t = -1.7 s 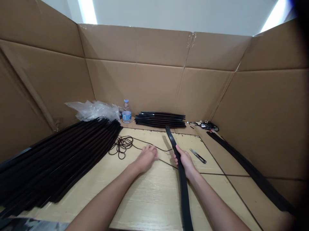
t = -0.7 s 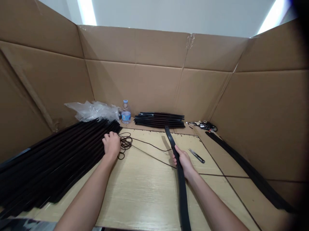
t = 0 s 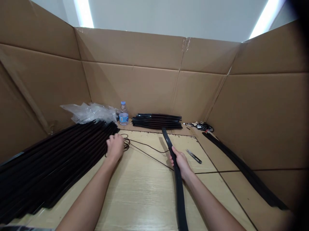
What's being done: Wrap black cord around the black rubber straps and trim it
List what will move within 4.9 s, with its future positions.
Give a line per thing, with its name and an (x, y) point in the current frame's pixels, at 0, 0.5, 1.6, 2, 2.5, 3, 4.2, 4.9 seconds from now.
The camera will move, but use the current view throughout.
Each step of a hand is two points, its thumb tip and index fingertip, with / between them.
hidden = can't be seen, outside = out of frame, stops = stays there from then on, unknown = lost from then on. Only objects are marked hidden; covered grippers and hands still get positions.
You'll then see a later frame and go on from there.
long black rubber strap: (177, 172) (177, 171) (175, 168) (175, 168) (171, 169) (164, 165) (166, 165) (161, 165)
black cord: (124, 144) (121, 148) (121, 146) (121, 147) (121, 147) (120, 147) (121, 148) (121, 150)
left hand: (123, 142)/(123, 142) (158, 162)/(157, 163) (172, 148)/(169, 152) (164, 148)/(162, 154) (157, 147)/(154, 153) (154, 144)/(151, 150) (151, 139)/(146, 146) (149, 139)/(145, 147)
right hand: (171, 146)/(170, 153) (170, 146)/(170, 154) (170, 146)/(168, 154) (168, 147)/(164, 151) (162, 156)/(158, 154) (158, 145)/(156, 153) (160, 147)/(161, 149) (158, 150)/(158, 151)

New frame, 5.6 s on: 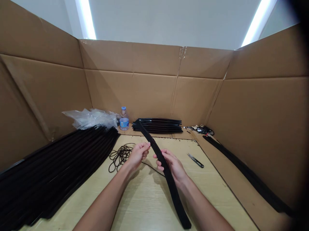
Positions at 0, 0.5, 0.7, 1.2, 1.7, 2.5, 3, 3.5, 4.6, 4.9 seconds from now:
long black rubber strap: (166, 168) (165, 172) (163, 170) (165, 172) (165, 174) (161, 173) (165, 173) (164, 170) (170, 174) (171, 173)
black cord: (121, 157) (121, 156) (121, 156) (120, 158) (121, 158) (119, 159) (119, 160) (119, 162) (123, 163) (124, 162)
left hand: (151, 143)/(146, 151) (151, 146)/(147, 153) (151, 144)/(145, 151) (153, 145)/(148, 152) (153, 146)/(147, 153) (152, 147)/(146, 152) (152, 146)/(147, 152) (152, 146)/(145, 152) (160, 157)/(158, 161) (162, 156)/(162, 156)
right hand: (162, 152)/(161, 153) (157, 160)/(159, 158) (160, 153)/(157, 151) (158, 157)/(162, 157) (156, 164)/(158, 159) (155, 166)/(155, 160) (157, 159)/(155, 154) (159, 156)/(159, 156) (162, 151)/(155, 161) (163, 150)/(157, 160)

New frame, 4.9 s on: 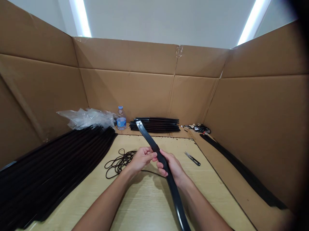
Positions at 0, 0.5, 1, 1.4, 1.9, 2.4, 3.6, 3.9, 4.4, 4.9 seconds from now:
long black rubber strap: (168, 172) (168, 173) (164, 171) (164, 170) (159, 171) (161, 169) (161, 168) (165, 167) (165, 167) (158, 169)
left hand: (159, 155)/(159, 155) (160, 151)/(155, 158) (156, 149)/(152, 157) (151, 146)/(149, 154) (152, 150)/(147, 156) (155, 148)/(149, 156) (154, 151)/(155, 155) (156, 152)/(157, 155) (151, 144)/(148, 151) (150, 148)/(147, 154)
right hand: (160, 149)/(154, 160) (160, 148)/(156, 163) (157, 152)/(153, 158) (157, 155)/(153, 156) (149, 165)/(151, 161) (158, 148)/(154, 164) (154, 162)/(159, 159) (159, 149)/(157, 158) (159, 151)/(157, 154) (150, 165)/(153, 161)

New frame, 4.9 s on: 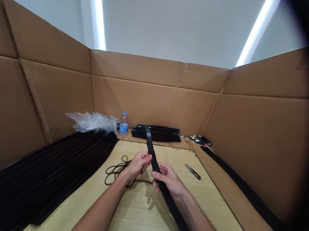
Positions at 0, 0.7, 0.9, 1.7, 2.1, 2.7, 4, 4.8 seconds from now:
right hand: (152, 174)/(155, 170) (153, 171)/(156, 167) (158, 162)/(157, 164) (155, 163)/(155, 164) (158, 161)/(158, 164) (154, 172)/(157, 168) (157, 163)/(152, 167) (153, 172)/(157, 167)

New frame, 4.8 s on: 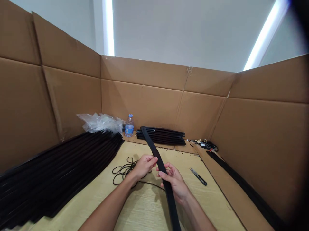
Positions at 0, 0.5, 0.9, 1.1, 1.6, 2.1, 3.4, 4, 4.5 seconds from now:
long black rubber strap: (165, 177) (171, 179) (172, 179) (172, 179) (168, 177) (167, 177) (172, 179) (174, 180) (167, 179)
black cord: (125, 171) (128, 172) (128, 172) (128, 172) (128, 171) (128, 171) (131, 169) (131, 171) (132, 172)
left hand: (158, 158)/(155, 167) (165, 162)/(161, 172) (166, 164)/(165, 173) (165, 163)/(161, 172) (161, 158)/(159, 168) (163, 161)/(162, 168) (165, 161)/(159, 166) (161, 154)/(157, 162) (160, 156)/(155, 162)
right hand: (159, 173)/(163, 169) (165, 163)/(163, 168) (165, 162)/(163, 166) (167, 161)/(164, 167) (164, 166)/(163, 165) (164, 165)/(166, 171) (167, 160)/(164, 169) (169, 161)/(165, 164) (163, 174)/(166, 169)

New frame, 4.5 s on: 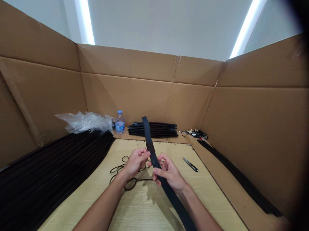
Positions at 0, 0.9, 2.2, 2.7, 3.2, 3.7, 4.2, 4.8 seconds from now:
long black rubber strap: (159, 173) (160, 174) (158, 176) (158, 174) (158, 177) (160, 174) (165, 174) (167, 176)
black cord: (123, 171) (129, 179) (129, 180) (129, 180) (130, 180) (130, 180) (126, 173) (124, 173)
left hand: (151, 152)/(147, 158) (149, 150)/(143, 156) (148, 152)/(143, 158) (149, 153)/(144, 156) (149, 153)/(146, 158) (150, 153)/(145, 156) (154, 158)/(150, 160) (156, 155)/(151, 160)
right hand: (154, 170)/(157, 164) (154, 162)/(151, 156) (151, 165)/(150, 166) (151, 166)/(152, 161) (152, 167)/(151, 160) (155, 160)/(154, 155) (159, 154)/(155, 163) (160, 151)/(158, 166)

